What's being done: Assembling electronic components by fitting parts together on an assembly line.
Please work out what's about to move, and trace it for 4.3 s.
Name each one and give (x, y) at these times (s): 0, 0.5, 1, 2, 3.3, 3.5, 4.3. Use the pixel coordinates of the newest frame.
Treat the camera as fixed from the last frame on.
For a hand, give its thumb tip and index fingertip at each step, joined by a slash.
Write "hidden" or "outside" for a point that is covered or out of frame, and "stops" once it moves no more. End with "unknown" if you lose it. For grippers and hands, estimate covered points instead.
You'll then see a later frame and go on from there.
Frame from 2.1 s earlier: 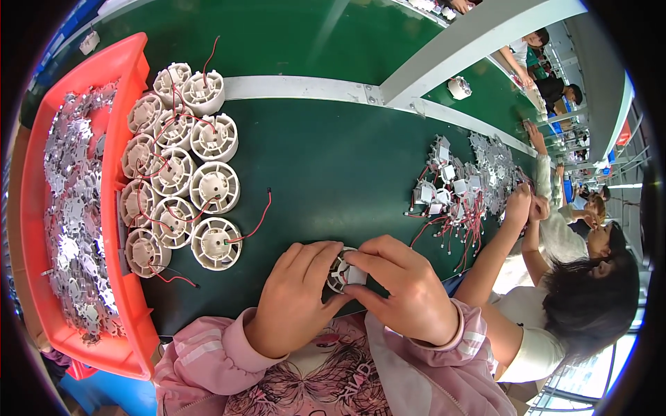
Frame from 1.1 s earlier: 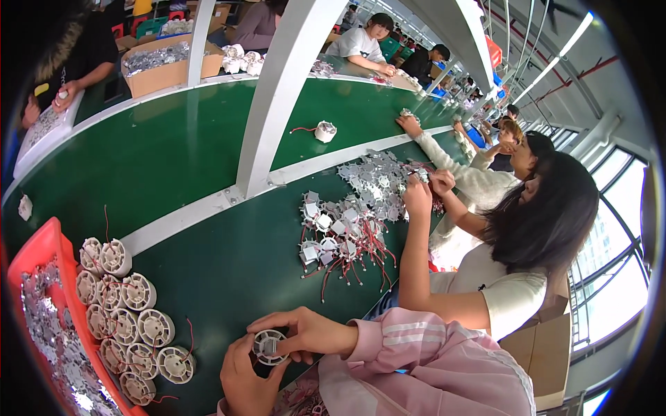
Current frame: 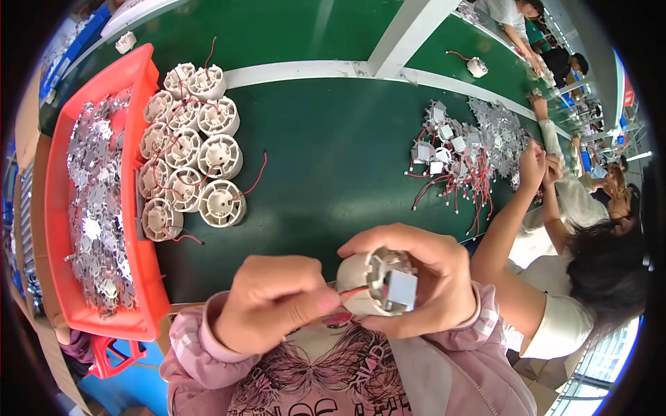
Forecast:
round white plastic housing with battery module: (377, 282) (369, 276) (367, 282) (366, 277) (346, 39) stops
round white plastic housing with red wire: (207, 83) (207, 83) (207, 83) (207, 83) (237, 81) (313, 113) (341, 233)
left hand: (332, 307)/(313, 310) (345, 269)/(370, 265) (350, 273)/(363, 258) (308, 255)/(314, 235) (297, 232)/(300, 200) (284, 222)/(282, 183) (304, 241)/(298, 251)
right hand: (362, 326)/(347, 256) (353, 326)/(351, 228) (397, 295)/(326, 231) (354, 309)/(351, 237) (237, 94)/(247, 73) (323, 129)/(320, 99) (330, 261)/(323, 212)

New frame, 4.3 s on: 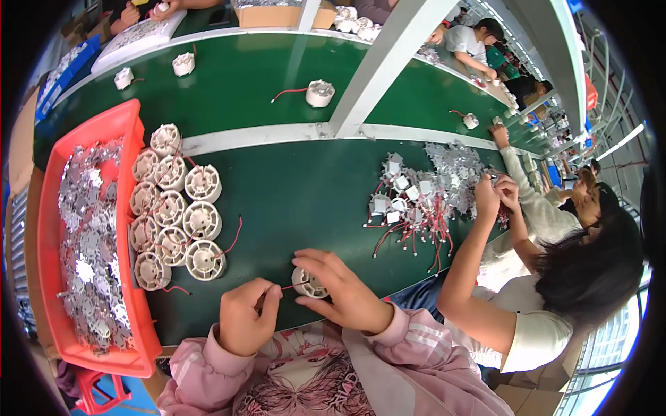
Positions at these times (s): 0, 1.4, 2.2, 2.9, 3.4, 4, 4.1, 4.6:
circuit board with silver battery and wires: hidden (374, 205) (335, 325) (320, 286) (322, 283) (305, 284) (305, 285) (303, 290)
left hand: (279, 288)/(274, 298) (290, 287)/(296, 261) (320, 322)/(318, 331) (310, 307)/(309, 266) (321, 308)/(307, 262) (310, 302)/(296, 265) stops
right hand: (303, 305)/(294, 263) (370, 216)/(374, 194) (341, 346)/(319, 310) (327, 301)/(313, 270) (326, 301)/(315, 270) (300, 284)/(297, 255) (303, 285)/(301, 257) (301, 286)/(293, 265)

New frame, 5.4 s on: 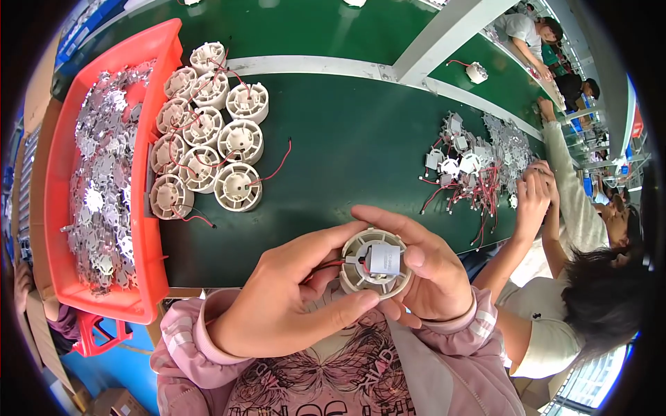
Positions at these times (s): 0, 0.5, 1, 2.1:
round white plastic housing with red wire: (376, 264) (374, 287) (371, 272) (373, 272)
circuit board with silver battery and wires: (382, 260) (385, 285) (382, 268) (402, 277)
left hand: (361, 300)/(357, 230) (357, 265)/(362, 259) (359, 267)/(377, 254) (356, 266)/(339, 246)
right hand: (412, 252)/(358, 210) (399, 283)/(352, 228) (411, 279)/(343, 216) (359, 310)/(358, 235)

